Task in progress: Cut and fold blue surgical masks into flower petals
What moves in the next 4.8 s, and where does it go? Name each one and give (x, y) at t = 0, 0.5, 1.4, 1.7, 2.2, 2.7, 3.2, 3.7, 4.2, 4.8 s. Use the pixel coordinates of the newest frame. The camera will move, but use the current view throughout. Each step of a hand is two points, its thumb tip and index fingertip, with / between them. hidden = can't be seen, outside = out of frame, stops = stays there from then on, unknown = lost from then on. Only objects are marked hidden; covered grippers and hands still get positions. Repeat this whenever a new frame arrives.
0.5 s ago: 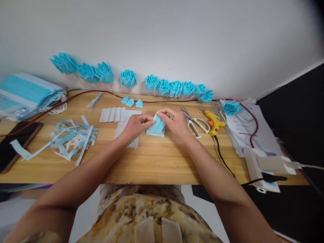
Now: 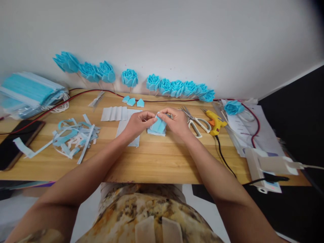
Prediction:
blue and white mask square: (158, 124) (156, 118) (153, 114) (152, 114) (156, 124) (162, 118) (162, 119) (162, 119) (158, 124) (156, 115)
left hand: (158, 120)/(156, 121) (155, 116)/(151, 118) (149, 110)/(145, 112) (150, 111)/(146, 113) (158, 120)/(155, 121) (156, 119)/(155, 122) (157, 121)/(155, 122) (156, 121)/(155, 122) (158, 121)/(155, 121) (154, 115)/(148, 118)
right hand: (157, 114)/(157, 116) (158, 113)/(156, 105) (159, 115)/(162, 117) (158, 116)/(157, 108) (158, 113)/(157, 116) (165, 108)/(164, 111) (163, 109)/(163, 111) (164, 108)/(164, 112) (155, 116)/(155, 119) (158, 117)/(155, 103)

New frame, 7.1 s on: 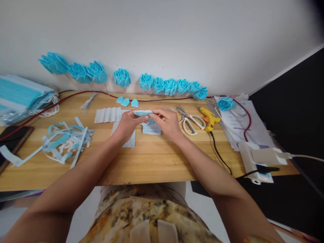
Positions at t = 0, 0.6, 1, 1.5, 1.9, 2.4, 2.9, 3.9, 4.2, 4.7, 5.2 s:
blue and white mask square: (143, 113) (141, 111) (140, 109) (139, 107) (129, 103) (123, 102) (124, 104) (130, 107) (129, 106) (132, 108) (132, 108)
white-handled scissors: (188, 119) (188, 119) (188, 119) (190, 121) (216, 108) (135, 123) (140, 125) (141, 124) stops
left hand: (151, 118)/(148, 116) (147, 114)/(145, 114) (145, 110)/(141, 107) (145, 108)/(142, 106) (136, 103)/(132, 103) (125, 102)/(124, 101) (126, 103)/(125, 101) (134, 107)/(132, 107) (132, 106)/(132, 104) (138, 110)/(135, 108) (137, 108)/(135, 108)
right hand: (150, 115)/(149, 117) (148, 117)/(146, 112) (187, 116)/(183, 112) (189, 125)/(191, 117) (201, 110)/(200, 102) (159, 116)/(141, 125) (157, 122)/(142, 128) (156, 122)/(142, 128) (155, 122)/(141, 126) (156, 122)/(142, 126) (159, 118)/(143, 124)

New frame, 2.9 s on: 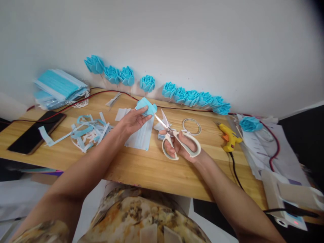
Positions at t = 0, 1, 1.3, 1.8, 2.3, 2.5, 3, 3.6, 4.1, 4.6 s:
blue and white mask square: (146, 107) (151, 112) (150, 110) (154, 113) stops
left hand: (148, 107)/(148, 105) (155, 113)/(153, 112) (153, 111)/(153, 109) (159, 116)/(156, 113) stops

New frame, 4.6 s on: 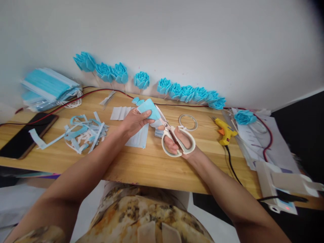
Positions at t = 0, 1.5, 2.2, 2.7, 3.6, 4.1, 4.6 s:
blue and white mask square: (149, 109) (154, 114) (153, 114) (152, 115) (155, 118) (156, 119) (157, 121)
left hand: (154, 111)/(153, 109) (158, 114)/(157, 115) (158, 115)/(157, 115) (156, 112)/(157, 113) (161, 117)/(160, 120) (163, 120)/(161, 122) (163, 120)/(161, 123)
right hand: (175, 127)/(158, 131) (176, 127)/(160, 117) stops

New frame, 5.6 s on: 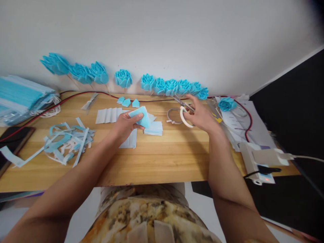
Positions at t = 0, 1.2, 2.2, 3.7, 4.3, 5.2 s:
blue and white mask square: (141, 117) (151, 126) (149, 128) (151, 132) (154, 127) (154, 129)
left hand: (145, 114)/(144, 117) (153, 123)/(148, 127) (153, 122)/(148, 129) (154, 123)/(151, 134) (154, 124)/(149, 130) (153, 125)/(150, 129)
right hand: (179, 112)/(183, 96) (154, 119)/(152, 112) (159, 119)/(155, 118) (153, 127)/(152, 128) (154, 122)/(152, 116) (155, 122)/(152, 115)

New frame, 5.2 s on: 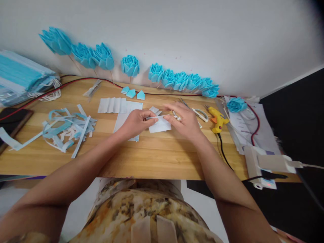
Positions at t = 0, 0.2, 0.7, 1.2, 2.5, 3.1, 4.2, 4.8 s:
blue and white mask square: (160, 124) (158, 123) (158, 124) (158, 124) (207, 109) (185, 113) (155, 126) (157, 124)
left hand: (159, 120)/(156, 124) (158, 118)/(155, 122) (160, 118)/(156, 122) (159, 119)/(156, 123) (150, 107)/(145, 114) (146, 108)/(146, 110) (155, 123)/(161, 110) (156, 120)/(159, 107)
right hand: (162, 116)/(160, 109) (161, 117)/(159, 119) (161, 117)/(160, 120) (161, 116)/(161, 120) (207, 96)/(203, 103) (194, 106)/(188, 107) (159, 125)/(159, 129) (161, 119)/(161, 121)

